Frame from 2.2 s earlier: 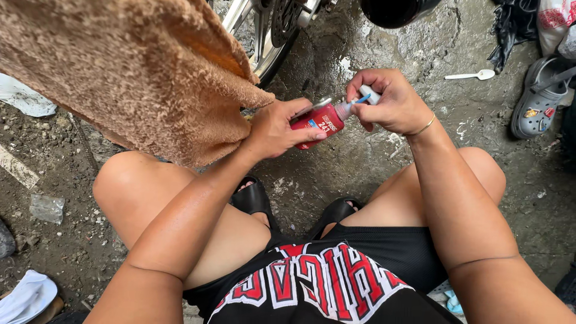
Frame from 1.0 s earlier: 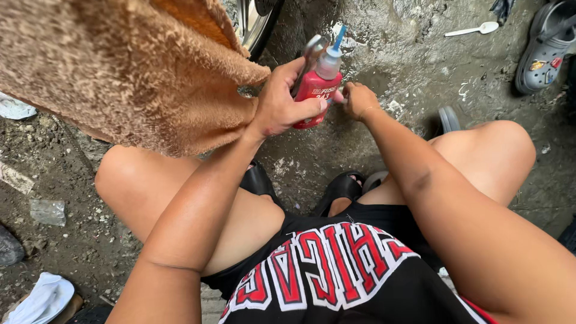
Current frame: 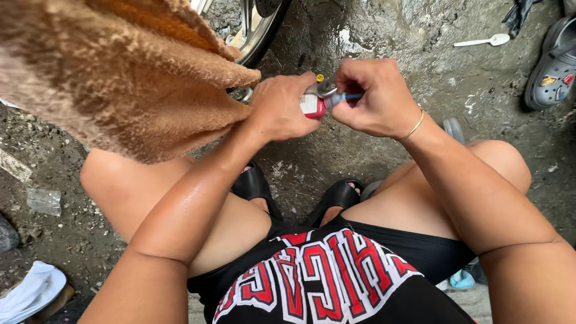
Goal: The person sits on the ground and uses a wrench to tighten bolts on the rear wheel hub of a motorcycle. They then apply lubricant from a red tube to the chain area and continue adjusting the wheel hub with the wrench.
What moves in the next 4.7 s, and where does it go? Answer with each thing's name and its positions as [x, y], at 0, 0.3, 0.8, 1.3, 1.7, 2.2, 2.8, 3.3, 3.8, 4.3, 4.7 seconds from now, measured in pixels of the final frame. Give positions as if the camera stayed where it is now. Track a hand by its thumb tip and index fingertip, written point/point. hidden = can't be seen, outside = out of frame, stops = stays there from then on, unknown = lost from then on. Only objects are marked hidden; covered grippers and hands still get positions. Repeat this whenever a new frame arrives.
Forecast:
red threadlocker bottle: [315, 105] [308, 105] [319, 33] outside outside outside outside outside stops
left hand: [316, 117]/[310, 91] [308, 118]/[301, 95] [330, 38]/[325, 36] [335, 5]/[341, 3] [328, 14]/[327, 1] [317, 21]/[316, 11] [300, 33]/[299, 26] [299, 36]/[297, 30] [300, 37]/[297, 33] [303, 37]/[298, 34] [306, 37]/[301, 36]
right hand: [336, 102]/[347, 90] [333, 102]/[343, 81] [324, 68]/[324, 51] outside outside outside outside outside outside outside outside

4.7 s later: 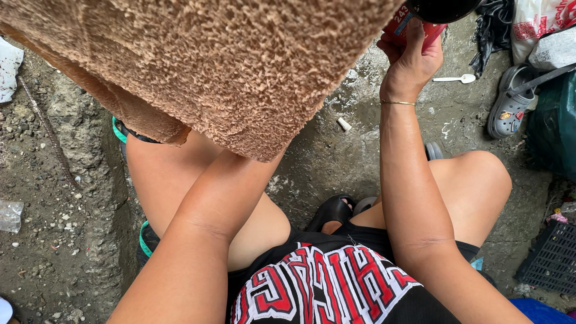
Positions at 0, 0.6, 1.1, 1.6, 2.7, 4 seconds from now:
red threadlocker bottle: [408, 25] [408, 26] [407, 25] [411, 24] [329, 53] hidden
left hand: [314, 64]/[307, 61] [315, 64]/[307, 63] [317, 65]/[308, 66] [318, 64]/[307, 66] [351, 42]/[343, 46] unknown
right hand: [421, 23]/[413, 18] [419, 27]/[411, 19] [418, 26]/[412, 17] [421, 26]/[413, 18] [357, 15]/[366, 4] [346, 17]/[352, 1]

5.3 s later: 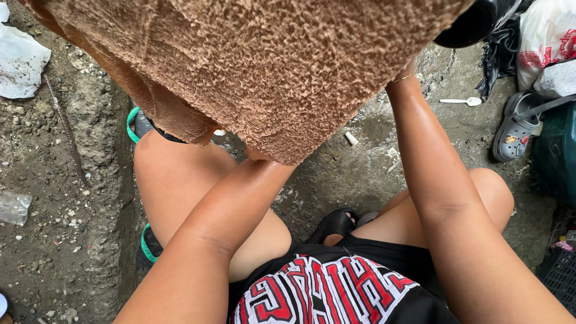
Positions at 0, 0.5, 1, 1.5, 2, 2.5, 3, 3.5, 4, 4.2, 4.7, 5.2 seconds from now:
right hand: [399, 25]/[378, 28] [409, 27]/[386, 30] [395, 29]/[377, 31] [368, 52]/[374, 36] [388, 23]/[372, 31] [392, 22]/[377, 26] [394, 20]/[379, 22] [365, 47]/[372, 31] [359, 40]/[363, 21] [369, 35]/[374, 18] [373, 19]/[378, 21] [369, 32]/[371, 27]

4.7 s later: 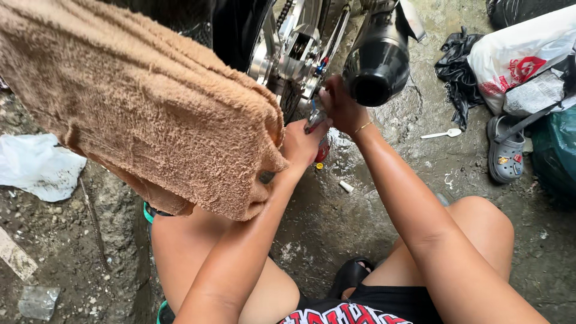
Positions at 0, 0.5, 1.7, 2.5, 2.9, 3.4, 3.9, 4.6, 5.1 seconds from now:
red threadlocker bottle: [320, 146] [326, 148] [328, 174] [332, 180] [324, 151] [331, 166] [331, 153] [334, 160] [277, 197]
white bottle cap: [347, 186] [347, 186] [347, 186] [347, 186] [347, 186] [346, 175] [346, 164] [364, 120] [272, 163]
silver wrench: [315, 122] [318, 127] [315, 139] [322, 146] [312, 149] [316, 162] [315, 150] [316, 154] [229, 224]
left hand: [331, 121]/[321, 134] [336, 125]/[318, 137] [328, 152]/[318, 151] [338, 157]/[323, 159] [334, 159]/[321, 161] [338, 176]/[322, 170] [334, 161]/[325, 159] [339, 164]/[331, 164] [273, 196]/[273, 204]
right hand: [325, 92]/[330, 92] [328, 98]/[330, 94] [324, 191]/[329, 142] [326, 192]/[337, 140] [329, 175]/[349, 139] [346, 182]/[346, 180] [344, 159]/[346, 162] [361, 122]/[361, 113] [280, 178]/[276, 177]

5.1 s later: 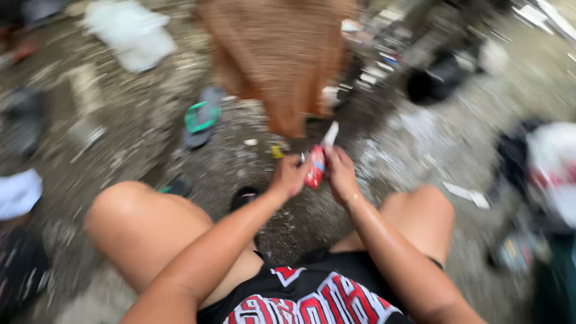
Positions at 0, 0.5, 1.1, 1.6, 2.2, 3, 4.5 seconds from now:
red threadlocker bottle: [316, 166] [203, 168] hidden hidden hidden hidden hidden
white bottle cap: [331, 133] [195, 145] hidden hidden hidden hidden hidden
silver wrench: [266, 163] [180, 177] outside [244, 122] [355, 120] [363, 104] [366, 102]
left hand: [314, 162]/[307, 171] [177, 171]/[193, 183] outside/[11, 121] [254, 126]/[252, 130] [343, 105]/[334, 113] [355, 90]/[350, 110] [355, 91]/[345, 112]
right hand: [328, 151]/[324, 150] [204, 164]/[206, 164] outside/[9, 106] [246, 142]/[244, 148] [358, 121]/[348, 123] [362, 104]/[352, 108] [367, 104]/[361, 106]

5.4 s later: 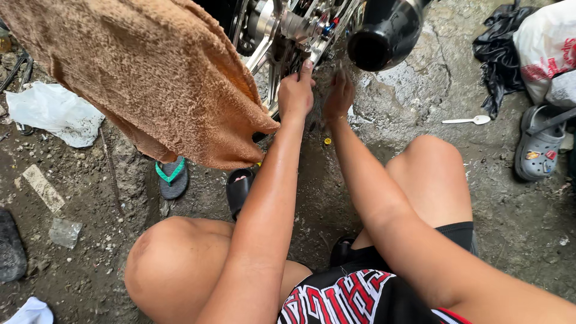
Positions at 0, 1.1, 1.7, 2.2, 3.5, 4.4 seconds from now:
silver wrench: [340, 72] [326, 64] hidden hidden [276, 137] [309, 129]
left hand: [309, 60]/[309, 86] [309, 61]/[309, 89] [298, 76]/[301, 82] [291, 106]/[302, 122] [283, 141]/[283, 155] [309, 115]/[298, 132]
right hand: [343, 70]/[333, 81] [334, 61]/[321, 73] [306, 73]/[316, 89] [303, 65]/[311, 82] [275, 108]/[284, 100] [343, 3]/[340, 5]

